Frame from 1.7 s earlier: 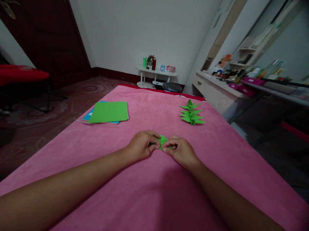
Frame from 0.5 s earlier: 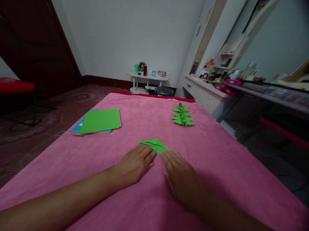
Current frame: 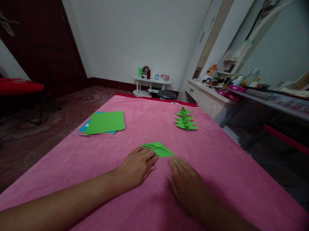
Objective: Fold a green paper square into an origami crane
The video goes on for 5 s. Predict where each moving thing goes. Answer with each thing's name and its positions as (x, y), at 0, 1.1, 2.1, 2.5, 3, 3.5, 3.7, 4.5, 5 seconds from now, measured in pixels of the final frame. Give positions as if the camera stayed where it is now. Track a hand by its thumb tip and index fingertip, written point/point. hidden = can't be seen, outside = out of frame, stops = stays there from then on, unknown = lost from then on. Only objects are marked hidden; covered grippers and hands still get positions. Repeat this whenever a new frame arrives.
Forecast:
green folded origami paper: (159, 150) (158, 150) (161, 150) (162, 129) (156, 128) (157, 129) (159, 132) (163, 137) (165, 138)
left hand: (156, 167)/(160, 158) (157, 164)/(162, 154) (154, 160)/(160, 149) (162, 138)/(162, 140) (159, 137)/(158, 140) (162, 142)/(159, 142) (162, 145)/(161, 145) (161, 143)/(158, 148) (161, 143)/(158, 148)
right hand: (170, 173)/(169, 162) (161, 162)/(158, 148) (163, 149)/(164, 148) (165, 133)/(167, 138) (161, 141)/(159, 140) (160, 141)/(162, 145) (161, 140)/(161, 143) (166, 133)/(167, 140) (170, 131)/(168, 133)

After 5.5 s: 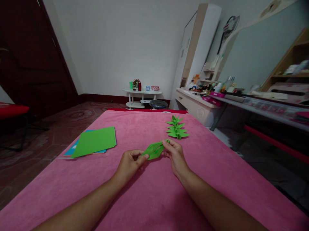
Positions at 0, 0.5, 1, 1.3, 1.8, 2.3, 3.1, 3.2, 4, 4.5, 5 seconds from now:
green folded origami paper: (155, 151) (157, 153) (156, 156) (151, 161) (147, 154) (147, 157) stops
left hand: (151, 155)/(149, 160) (153, 158)/(149, 165) (151, 157)/(148, 164) (151, 153)/(149, 161) (147, 150)/(146, 156) (148, 161)/(146, 148) (143, 162)/(146, 163) (141, 162)/(145, 163) (143, 162)/(145, 164) (143, 160)/(143, 162) (142, 161)/(142, 162)
right hand: (163, 141)/(162, 145) (166, 142)/(166, 147) (159, 145)/(160, 147) (154, 148)/(155, 151) (155, 150)/(157, 150) (152, 155)/(157, 149) (152, 164)/(149, 162) (152, 164)/(149, 163) (150, 161)/(147, 163) (151, 159)/(149, 161) (152, 158)/(150, 161)

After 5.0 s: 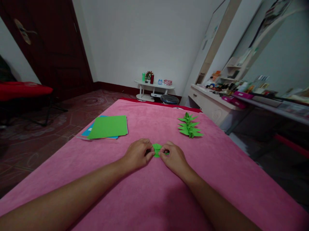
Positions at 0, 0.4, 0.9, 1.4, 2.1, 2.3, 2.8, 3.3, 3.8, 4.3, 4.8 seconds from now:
green folded origami paper: (157, 150) (157, 151) (156, 151) (157, 151) (158, 151) (157, 150) (158, 140) (162, 159) (159, 159) (159, 162) (162, 158)
left hand: (153, 153)/(152, 155) (152, 152)/(151, 154) (150, 153)/(151, 153) (150, 153)/(151, 153) (150, 153)/(151, 153) (152, 152)/(153, 143) (158, 137)/(159, 142) (168, 153)/(163, 153) (165, 151)/(161, 153) (167, 154)/(161, 156) (164, 163)/(164, 159)
right hand: (163, 153)/(161, 155) (162, 152)/(161, 155) (162, 153)/(163, 149) (164, 156)/(162, 155) (164, 155)/(164, 145) (165, 155)/(166, 153) (158, 150)/(158, 148) (167, 143)/(169, 148) (168, 143)/(169, 150) (165, 148)/(169, 153) (170, 152)/(170, 155)

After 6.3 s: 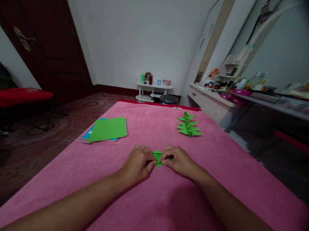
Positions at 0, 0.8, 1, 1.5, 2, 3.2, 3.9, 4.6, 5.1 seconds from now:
green folded origami paper: (158, 158) (157, 158) (157, 159) (158, 158) (159, 158) (160, 144) (163, 144) (162, 151) (162, 153)
left hand: (156, 163)/(156, 166) (155, 160)/(152, 163) (154, 160)/(152, 163) (154, 161)/(151, 162) (151, 161)/(150, 159) (156, 144)/(153, 135) (164, 143)/(165, 142) (167, 151)/(168, 151) (168, 152)/(167, 154)
right hand: (164, 162)/(161, 163) (165, 159)/(164, 162) (165, 159)/(165, 162) (164, 161)/(165, 162) (168, 161)/(168, 153) (167, 142)/(164, 144) (168, 143)/(172, 152) (169, 143)/(170, 150) (168, 144)/(171, 149)

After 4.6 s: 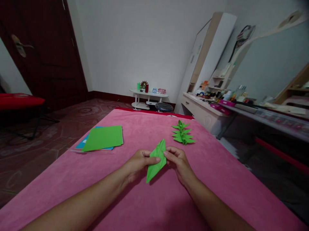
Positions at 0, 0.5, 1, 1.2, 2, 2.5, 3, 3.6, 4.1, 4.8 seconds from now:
green folded origami paper: (157, 160) (157, 161) (160, 169) (159, 169) (161, 170) (161, 172) (157, 156) (153, 162) stops
left hand: (162, 159)/(163, 160) (163, 160)/(162, 162) (166, 167)/(163, 170) (166, 168)/(162, 170) (165, 169)/(160, 173) (167, 171)/(161, 174) (157, 158)/(155, 154) (148, 170)/(154, 161) (148, 169)/(150, 170) (148, 162)/(147, 165)
right hand: (164, 152)/(165, 159) (163, 152)/(165, 157) (161, 155)/(164, 158) (161, 155)/(164, 158) (165, 150)/(166, 157) (166, 151)/(165, 156) (163, 153)/(163, 153) (167, 165)/(160, 164) (157, 167)/(152, 170) (156, 163)/(156, 167)

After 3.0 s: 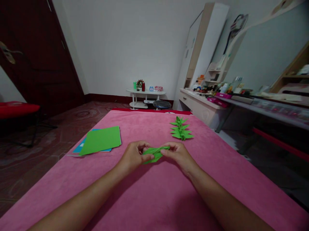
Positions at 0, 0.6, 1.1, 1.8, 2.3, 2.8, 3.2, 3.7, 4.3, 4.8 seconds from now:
green folded origami paper: (155, 154) (152, 160) (149, 161) (150, 160) (150, 160) (150, 161) (150, 161) (150, 161) (150, 161) (153, 151)
left hand: (155, 157)/(152, 152) (146, 169)/(152, 159) (147, 167)/(149, 168) (146, 161)/(146, 164) (147, 157)/(142, 164) (146, 161)/(144, 165) (145, 162)/(144, 166) (146, 164)/(144, 165) (141, 166)/(145, 159) (143, 152)/(138, 141)
right hand: (161, 150)/(160, 150) (166, 163)/(159, 162) (156, 165)/(151, 168) (155, 161)/(155, 165) (156, 161)/(156, 164) (155, 162)/(156, 165) (156, 163)/(156, 165) (156, 163)/(156, 164) (157, 165)/(158, 160) (154, 156)/(158, 154)

